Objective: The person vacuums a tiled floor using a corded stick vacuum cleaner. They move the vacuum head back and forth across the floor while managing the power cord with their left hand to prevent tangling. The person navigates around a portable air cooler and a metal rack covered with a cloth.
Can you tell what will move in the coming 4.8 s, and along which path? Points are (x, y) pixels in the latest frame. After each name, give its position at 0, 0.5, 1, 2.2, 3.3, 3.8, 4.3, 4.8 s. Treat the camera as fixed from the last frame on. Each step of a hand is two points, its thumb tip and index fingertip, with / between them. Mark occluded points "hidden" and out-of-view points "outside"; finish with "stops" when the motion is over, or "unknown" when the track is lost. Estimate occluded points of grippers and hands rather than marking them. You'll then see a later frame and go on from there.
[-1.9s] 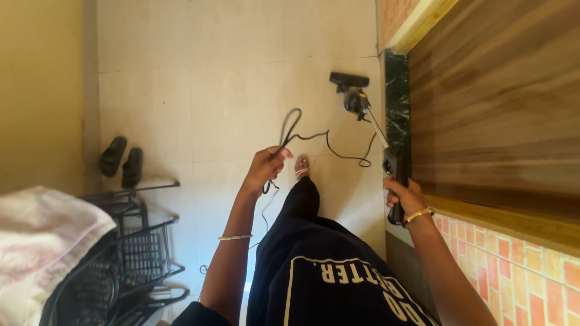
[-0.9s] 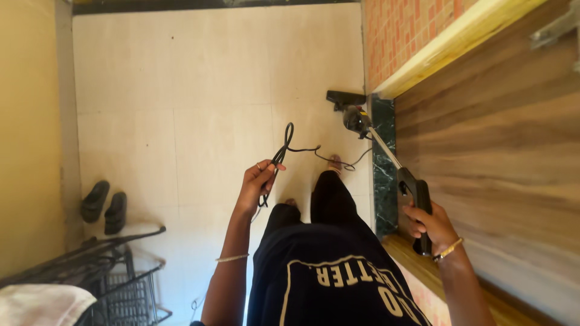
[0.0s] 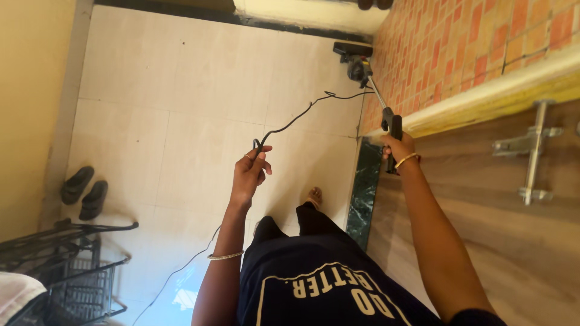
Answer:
black corded stick vacuum cleaner: (365, 75) (366, 57) (344, 112) (298, 140) (283, 108) (275, 178) (238, 150) (200, 118)
black power cord: (258, 149) (251, 161) (231, 203) (199, 230) (199, 239) (176, 269) (173, 270) (181, 282)
left hand: (263, 153)/(270, 149) (256, 165)/(260, 159) (234, 209)/(241, 200) (203, 234)/(211, 224) (202, 246)/(209, 234) (179, 272)/(187, 259) (176, 272)/(184, 259) (183, 286)/(188, 272)
right hand: (383, 138)/(387, 140) (384, 110)/(387, 112) (346, 169)/(349, 171) (332, 204)/(334, 201) (308, 155)/(314, 156) (371, 228)/(372, 222) (319, 177)/(320, 174) (251, 149)/(252, 147)

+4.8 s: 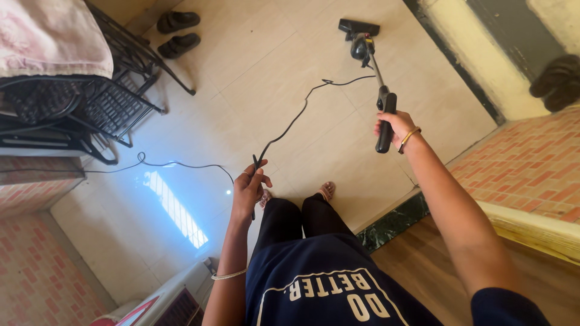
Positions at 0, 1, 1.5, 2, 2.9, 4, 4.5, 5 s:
black corded stick vacuum cleaner: (369, 54) (362, 168) (383, 191) (359, 131) (305, 102) (243, 91) (242, 91) (222, 81)
black power cord: (257, 165) (220, 196) (235, 184) (265, 159) (229, 182) (245, 140) (234, 139) (226, 139)
left hand: (260, 169)/(265, 162) (222, 201)/(233, 192) (240, 187)/(249, 182) (270, 162)/(276, 156) (234, 183)/(238, 174) (257, 134)/(259, 144) (237, 132)/(243, 147) (234, 132)/(235, 148)
right hand: (380, 116)/(379, 115) (450, 257)/(458, 258) (495, 308)/(508, 303) (419, 232)/(432, 224) (373, 172)/(376, 169) (251, 142)/(248, 145) (255, 100)/(261, 82) (251, 109)/(253, 93)

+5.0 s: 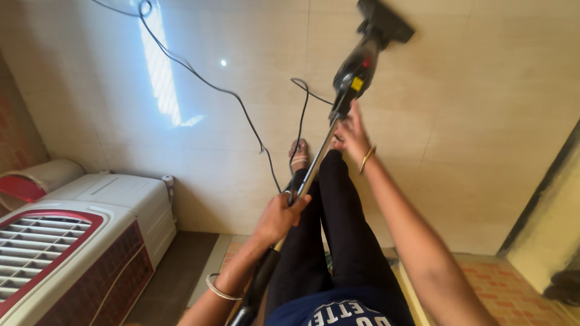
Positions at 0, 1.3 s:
black corded stick vacuum cleaner: (344, 98) outside
black power cord: (289, 194) outside
right hand: (338, 126)/(355, 101) outside

